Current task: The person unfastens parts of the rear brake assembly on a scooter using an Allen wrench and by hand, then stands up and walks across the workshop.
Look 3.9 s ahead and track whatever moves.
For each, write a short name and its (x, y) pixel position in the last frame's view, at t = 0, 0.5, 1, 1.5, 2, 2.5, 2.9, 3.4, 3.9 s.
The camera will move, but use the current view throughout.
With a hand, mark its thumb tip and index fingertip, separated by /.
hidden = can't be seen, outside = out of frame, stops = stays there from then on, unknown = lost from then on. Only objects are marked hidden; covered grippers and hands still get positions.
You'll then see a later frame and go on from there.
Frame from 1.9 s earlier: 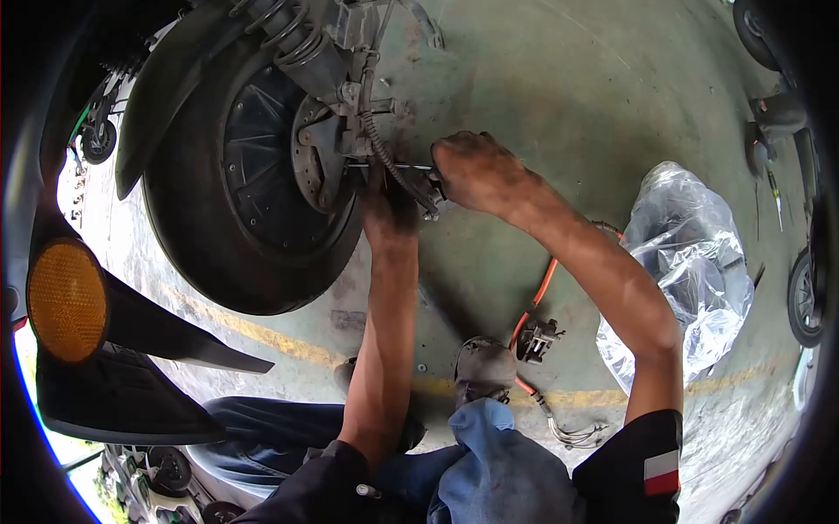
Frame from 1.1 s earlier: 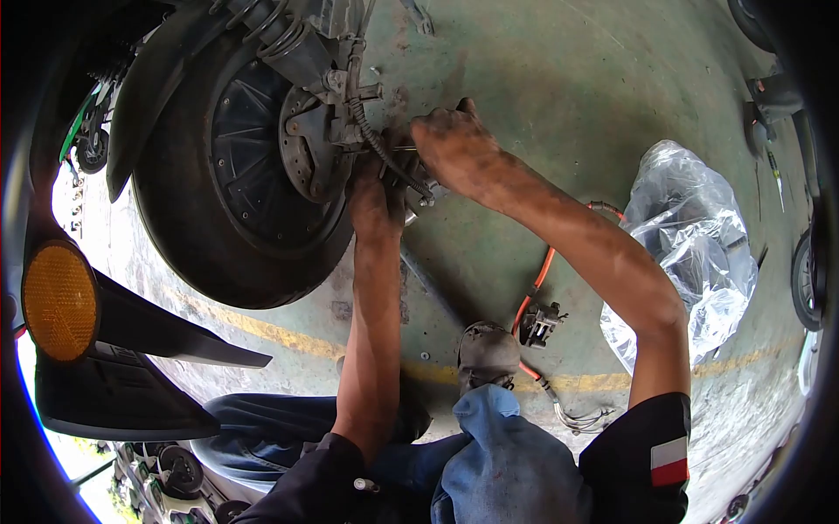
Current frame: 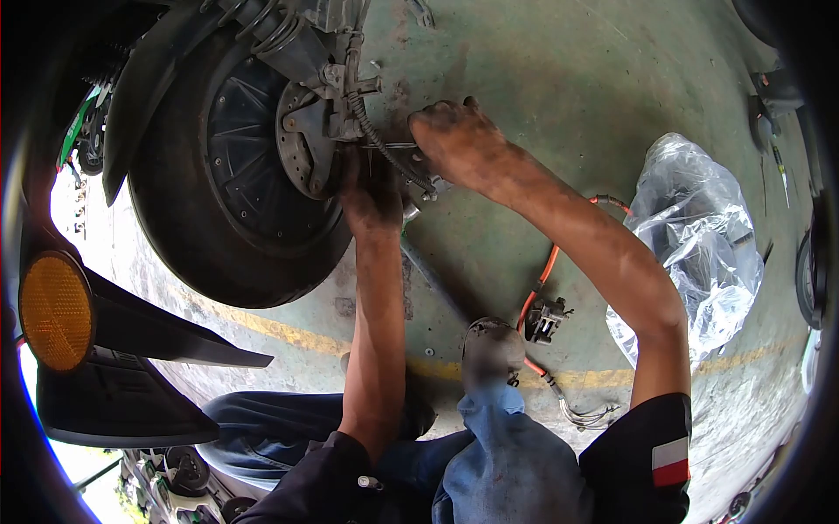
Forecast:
silver Allen wrench: (391, 145) (386, 144) (386, 145) (398, 139) (456, 116) (391, 67) (457, 136) (392, 155) (375, 155)
left hand: (352, 152)/(361, 136) (337, 146)/(356, 122) (341, 149)/(354, 130) (342, 150)/(356, 132) (427, 141)/(428, 141) (358, 255)/(339, 256) (303, 268)/(272, 281) (339, 263)/(297, 285) (362, 236)/(344, 237)
right hand: (429, 146)/(427, 128) (423, 133)/(420, 117) (415, 129)/(412, 116) (433, 138)/(425, 123) (446, 139)/(450, 144) (380, 95)/(401, 76) (471, 153)/(464, 142) (422, 159)/(413, 151) (404, 157)/(395, 147)

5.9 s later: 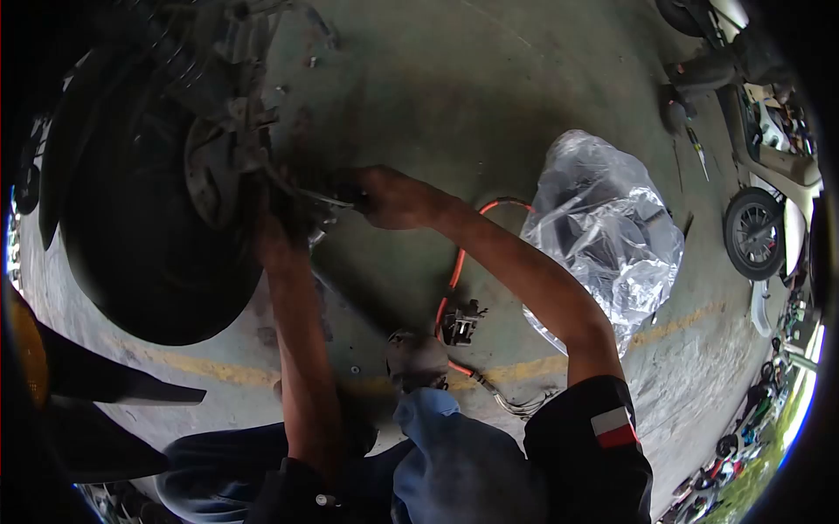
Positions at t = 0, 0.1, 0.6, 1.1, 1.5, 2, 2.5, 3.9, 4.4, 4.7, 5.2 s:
silver Allen wrench: (328, 200) (332, 190) (419, 129) (281, 235) hidden hidden hidden (269, 214) (265, 219) (260, 189) (253, 181)
left hand: (275, 189)/(275, 175) (275, 191)/(275, 179) (290, 249)/(276, 233) (202, 327)/(177, 332) (149, 342)/(137, 318) (151, 334)/(148, 314) (157, 325)/(149, 316) (208, 303)/(174, 321) (179, 305)/(143, 328) (168, 297)/(130, 317) (168, 304)/(142, 322)
right hand: (358, 205)/(338, 197) (356, 200)/(345, 195) (416, 143)/(407, 135) (274, 182)/(269, 190) (264, 192)/(261, 179) (255, 183)/(256, 176) (253, 192)/(257, 176) (292, 260)/(287, 237) (282, 261)/(277, 241) (290, 204)/(280, 176) (270, 162)/(271, 133)

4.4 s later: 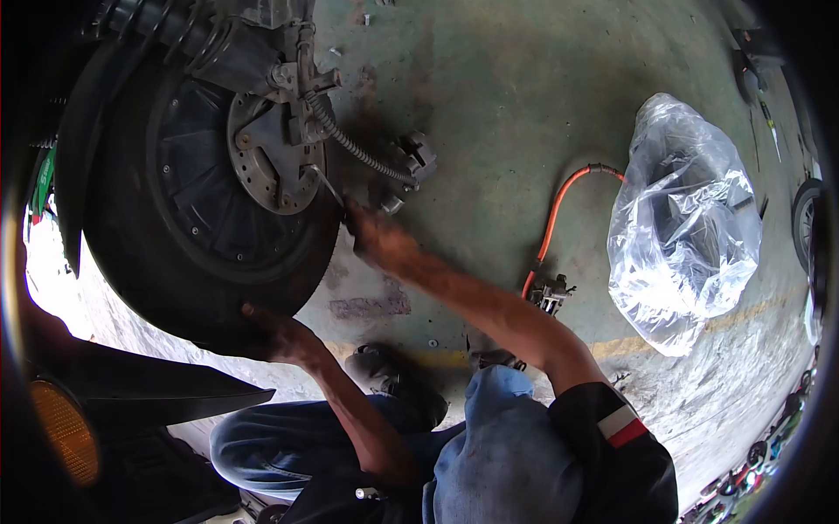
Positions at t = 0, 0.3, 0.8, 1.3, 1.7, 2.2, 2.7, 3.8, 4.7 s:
silver Allen wrench: (333, 193) (325, 161) (316, 154) (375, 226) (477, 127) (393, 142) (383, 146) (377, 141) (383, 146)
left hand: (240, 302)/(201, 329) (225, 301)/(185, 322) (226, 304)/(200, 321) (253, 306)/(223, 325) (327, 277)/(326, 274) (327, 151)/(335, 138) (331, 150)/(332, 141) (345, 150)/(350, 134) (357, 155)/(363, 135)
right hand: (356, 237)/(349, 215) (362, 174)/(347, 146) (334, 130)/(331, 99) (369, 224)/(370, 206) (470, 123)/(454, 116) (381, 145)/(377, 161) (435, 133)/(426, 149) (424, 139)/(411, 134) (432, 145)/(414, 161)

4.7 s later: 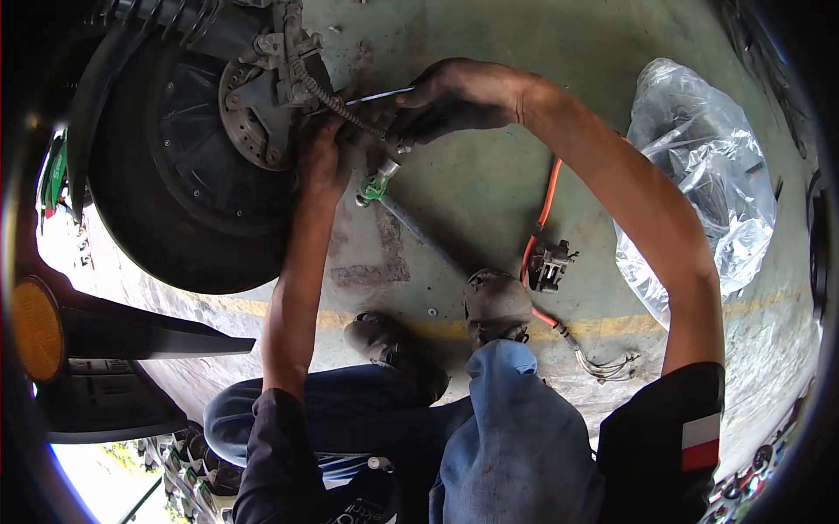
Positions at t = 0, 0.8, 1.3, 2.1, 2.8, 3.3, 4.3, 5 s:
left hand: (341, 111)/(348, 94) (334, 104)/(347, 90) (330, 107)/(345, 94) (328, 111)/(337, 94) (327, 123)/(339, 110) (325, 132)/(336, 121) (331, 104)/(348, 87) (324, 107)/(336, 92)
right hand: (403, 91)/(391, 111) (437, 107)/(414, 100) (425, 96)/(417, 74) (407, 106)/(407, 85) (423, 85)/(397, 103) (405, 99)/(407, 120) (398, 101)/(398, 119) (424, 85)/(428, 81)

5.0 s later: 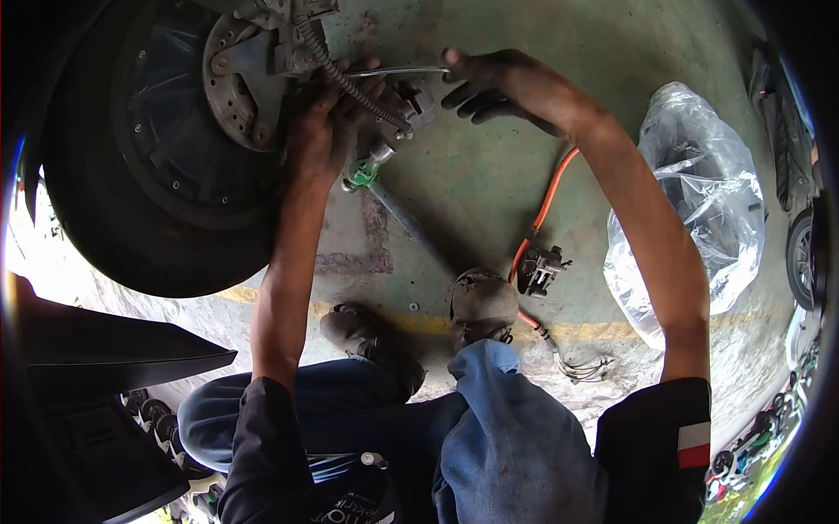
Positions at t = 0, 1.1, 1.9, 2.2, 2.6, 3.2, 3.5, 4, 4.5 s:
silver Allen wrench: (380, 72) (530, 72) (333, 168) (324, 180) (294, 179) (302, 170) (305, 171) (321, 92) (342, 136)
scooter wheel with black tire and brake disc: (176, 131) (182, 126) (185, 119) (185, 119) (183, 123) (178, 126) (177, 132) (195, 120) (193, 113)
left hand: (328, 81)/(344, 65) (191, 288)/(164, 272) (161, 282)/(143, 271) (168, 286)/(147, 271) (207, 284)/(185, 281) (258, 270)/(225, 274) (257, 268)/(226, 280) (121, 242)/(111, 264) (125, 249)/(121, 271)
right hand: (455, 72)/(453, 67) (567, 40)/(556, 32) (321, 99)/(320, 96) (320, 94)/(318, 92) (314, 82)/(313, 83) (305, 105)/(306, 103) (307, 98)/(294, 93) (328, 120)/(322, 89) (329, 92)/(331, 88)

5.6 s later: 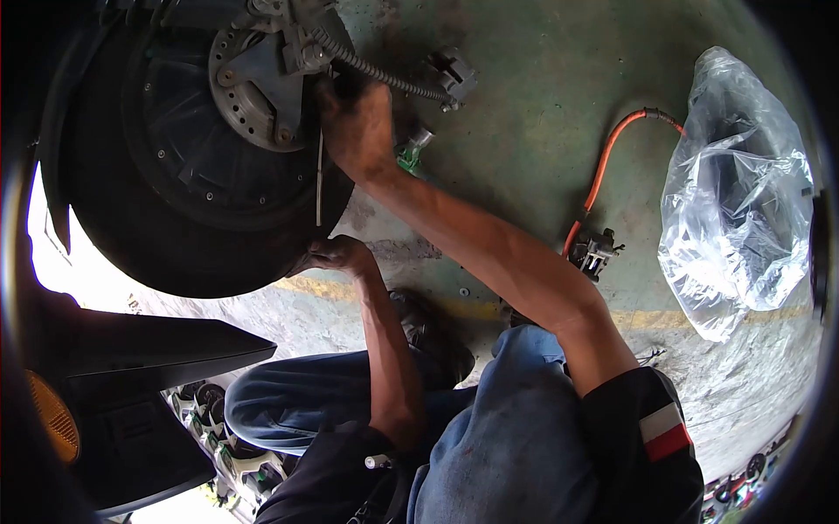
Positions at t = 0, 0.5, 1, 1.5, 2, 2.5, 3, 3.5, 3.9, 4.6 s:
silver Allen wrench: (320, 164) (329, 105) (329, 103) (350, 180) (317, 95) (351, 93) (358, 174) (350, 177) (313, 95) (347, 83)
left hand: (302, 241)/(283, 275) (253, 270)/(230, 281) (207, 276)/(199, 274) (222, 276)/(213, 275) (150, 234)/(127, 249) (163, 250)/(155, 275) (242, 269)/(218, 282) (245, 267)/(221, 287) (226, 261)/(195, 292) (172, 261)/(156, 277)
right hand: (323, 84)/(325, 84) (328, 91)/(322, 87) (328, 99)/(323, 92) (321, 103)/(327, 92) (329, 107)/(328, 82) (353, 83)/(348, 74) (331, 91)/(333, 83) (329, 92)/(330, 95) (322, 116)/(327, 105) (359, 71)/(361, 61)

